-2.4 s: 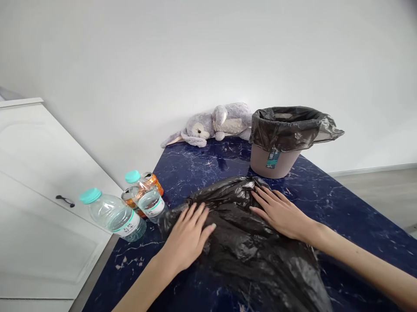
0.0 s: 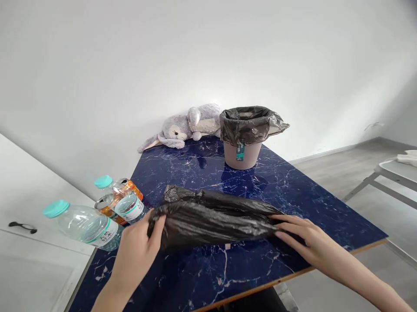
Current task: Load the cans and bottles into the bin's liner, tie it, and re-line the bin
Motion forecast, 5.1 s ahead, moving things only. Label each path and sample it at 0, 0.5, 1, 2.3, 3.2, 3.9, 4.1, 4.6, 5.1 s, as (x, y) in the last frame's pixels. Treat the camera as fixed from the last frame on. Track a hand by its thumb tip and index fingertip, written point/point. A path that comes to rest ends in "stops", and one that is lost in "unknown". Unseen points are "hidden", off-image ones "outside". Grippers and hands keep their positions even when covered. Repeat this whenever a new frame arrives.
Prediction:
loose black plastic trash bag: (218, 220) (228, 217) (229, 216) (207, 214) (211, 216) (220, 213) (221, 210) (254, 211) (272, 195)
left hand: (163, 216)/(160, 227) (221, 222)/(222, 202) (219, 214)/(220, 196) (173, 202)/(178, 197) (182, 208)/(183, 197) (157, 199)/(167, 190) (149, 203)/(160, 194) (218, 223)/(219, 229) (239, 187)/(245, 176)
right hand: (278, 236)/(269, 227) (266, 210)/(266, 206) (238, 227)/(237, 204) (188, 245)/(187, 226) (243, 211)/(243, 196) (187, 234)/(186, 238) (201, 228)/(207, 237) (283, 207)/(279, 210) (296, 189)/(295, 193)

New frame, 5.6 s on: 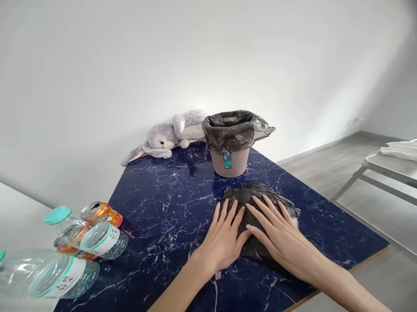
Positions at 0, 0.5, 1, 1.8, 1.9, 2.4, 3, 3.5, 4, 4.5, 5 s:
loose black plastic trash bag: (261, 222) (249, 222) (231, 244) (241, 246) (242, 244) (262, 213) (290, 200) stops
left hand: (250, 232)/(249, 203) (210, 231)/(215, 214) (198, 244)/(198, 230) (237, 266)/(240, 229) (233, 263)/(239, 228) (195, 222)/(198, 209) (197, 226)/(202, 218) (190, 216)/(188, 203) (198, 224)/(194, 201) (192, 217)/(191, 201) (168, 203)/(167, 213)
right hand: (253, 230)/(246, 205) (258, 260)/(245, 231) (236, 262)/(238, 266) (223, 270)/(216, 231) (222, 261)/(215, 228) (242, 218)/(239, 199) (240, 205)/(245, 185) (189, 212)/(186, 199) (191, 212)/(187, 199) (190, 212)/(186, 199) (187, 210)/(184, 198)

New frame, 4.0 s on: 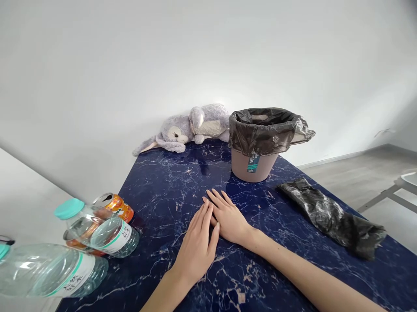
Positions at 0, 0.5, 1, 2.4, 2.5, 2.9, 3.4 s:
left hand: (217, 229)/(216, 203) (212, 221)/(211, 201) (186, 201)/(183, 212) (199, 216)/(182, 228) stops
right hand: (208, 213)/(203, 197) (207, 213)/(202, 198) (205, 211)/(200, 197) (205, 211)/(200, 198) (205, 212)/(199, 198) (205, 213)/(199, 200) (212, 196)/(200, 175)

